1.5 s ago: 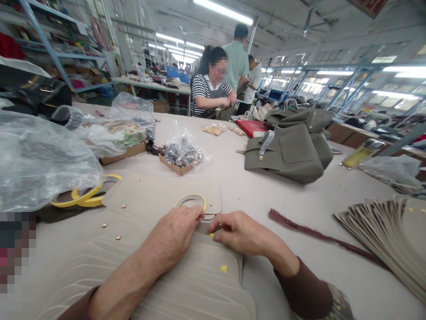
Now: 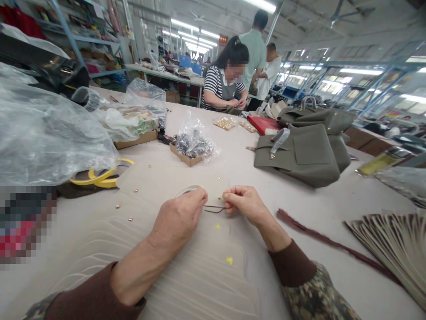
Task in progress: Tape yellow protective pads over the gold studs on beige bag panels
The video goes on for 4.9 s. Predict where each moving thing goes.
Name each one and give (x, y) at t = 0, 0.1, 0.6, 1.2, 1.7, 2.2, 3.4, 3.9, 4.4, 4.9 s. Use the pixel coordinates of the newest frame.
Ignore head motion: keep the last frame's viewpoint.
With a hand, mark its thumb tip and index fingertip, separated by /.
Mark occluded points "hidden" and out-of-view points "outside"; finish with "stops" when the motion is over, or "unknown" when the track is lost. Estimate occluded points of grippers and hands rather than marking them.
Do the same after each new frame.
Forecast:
thin yellow tape roll: (192, 194) (186, 197) (186, 198) (185, 198) (196, 200) (199, 200) (185, 195) (184, 195) (185, 195) (181, 195)
left hand: (203, 202)/(203, 207) (200, 205)/(201, 210) (199, 208)/(202, 211) (200, 206)/(202, 210) (204, 204)/(210, 190) (206, 204)/(209, 199) (200, 207)/(202, 213) (201, 207)/(201, 211) (201, 206)/(201, 211) (197, 210)/(197, 217)
right hand: (221, 197)/(223, 199) (221, 199)/(222, 201) (218, 198)/(220, 201) (218, 197)/(217, 201) (220, 200)/(214, 197) (217, 202)/(211, 205) (222, 191)/(224, 193) (223, 190)/(222, 193) (221, 191)/(225, 182) (220, 194)/(222, 195)

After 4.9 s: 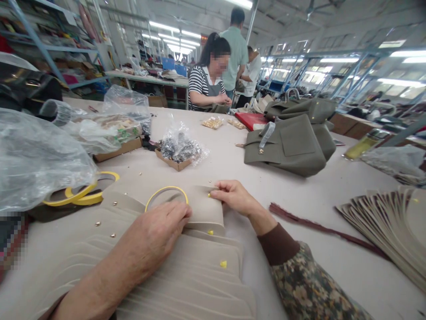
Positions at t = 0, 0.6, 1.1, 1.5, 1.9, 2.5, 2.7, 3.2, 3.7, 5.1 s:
thin yellow tape roll: (167, 203) (170, 199) (182, 198) (178, 203) (176, 201) (174, 199) (174, 200) (174, 201) (174, 201) hidden
left hand: (185, 217)/(187, 223) (182, 208)/(186, 213) (189, 207)/(196, 197) (189, 208)/(194, 194) (189, 205)/(188, 212) (187, 209)/(192, 208) (189, 208)/(193, 208) (189, 210)/(194, 208) (189, 208)/(193, 208) (192, 203)/(193, 210)
right hand: (209, 196)/(212, 197) (210, 200)/(205, 199) (204, 201)/(197, 196) (200, 204)/(194, 207) (199, 204)/(196, 207) (213, 194)/(210, 190) (212, 193)/(213, 193) (211, 209)/(211, 213) (213, 206)/(212, 207) (202, 201)/(199, 204)

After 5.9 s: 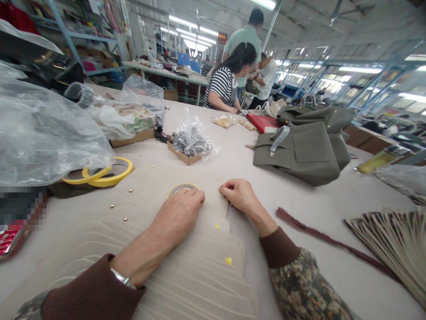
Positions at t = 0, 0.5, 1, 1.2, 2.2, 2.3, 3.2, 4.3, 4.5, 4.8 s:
thin yellow tape roll: (183, 193) (183, 192) (186, 190) (181, 193) (193, 195) (194, 194) (196, 175) (192, 182) (192, 182) (195, 182)
left hand: (200, 202)/(200, 207) (200, 201)/(201, 205) (196, 202)/(199, 206) (195, 203)/(197, 208) (203, 201)/(209, 187) (204, 201)/(208, 189) (202, 184)/(204, 186) (205, 191)/(206, 192) stops
right hand: (222, 191)/(221, 194) (221, 190)/(219, 192) (230, 193)/(229, 185) (227, 192)/(228, 185) (212, 199)/(204, 202) (212, 199)/(205, 202) (227, 185)/(223, 183) (221, 192)/(219, 191) (224, 190)/(223, 187) (220, 193)/(217, 196)

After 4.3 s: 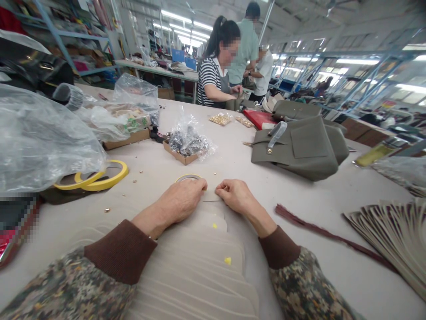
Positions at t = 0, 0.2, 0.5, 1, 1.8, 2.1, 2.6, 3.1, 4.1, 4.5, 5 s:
thin yellow tape roll: (189, 182) (189, 182) (192, 182) (199, 183) (195, 181) (191, 183) (186, 185) (183, 185) (187, 170) (20, 172) hidden
left hand: (202, 191)/(204, 191) (202, 190)/(203, 193) (201, 190)/(203, 194) (205, 191)/(214, 179) (205, 189)/(205, 195) (202, 191)/(203, 194) (198, 194)/(200, 199) (199, 194)/(199, 199) (191, 178)/(197, 175) (48, 193)/(71, 162) unknown
right hand: (219, 191)/(217, 191) (222, 189)/(221, 186) (218, 193)/(216, 195) (218, 191)/(213, 189) (214, 189)/(213, 192) (224, 181)/(224, 184) (218, 183)/(218, 187) (220, 181)/(218, 182) (211, 178)/(208, 176) (177, 187)/(187, 185) (160, 203)/(171, 213)

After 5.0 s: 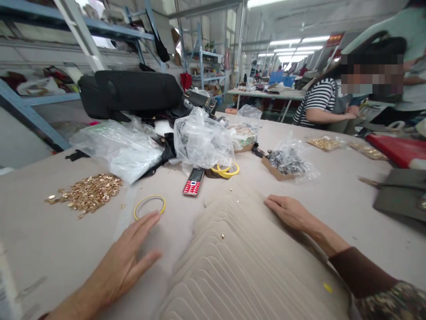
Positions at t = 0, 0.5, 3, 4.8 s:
stack of beige bag panels: (246, 262) (245, 316) outside (223, 317)
left hand: (155, 250)/(159, 219) outside unknown
right hand: (265, 200)/(269, 211) (254, 260)/(255, 249) unknown

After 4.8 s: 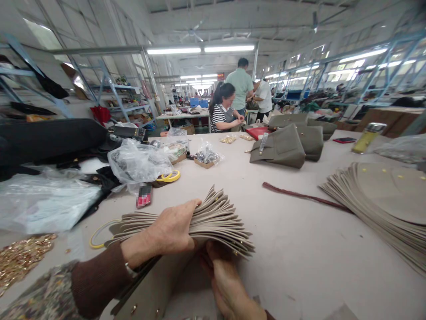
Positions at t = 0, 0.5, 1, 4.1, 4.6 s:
stack of beige bag panels: (183, 244) (189, 233) (173, 180) hidden hidden
left hand: (194, 239)/(203, 205) (184, 244)/(186, 199) (177, 187)/(172, 174) unknown

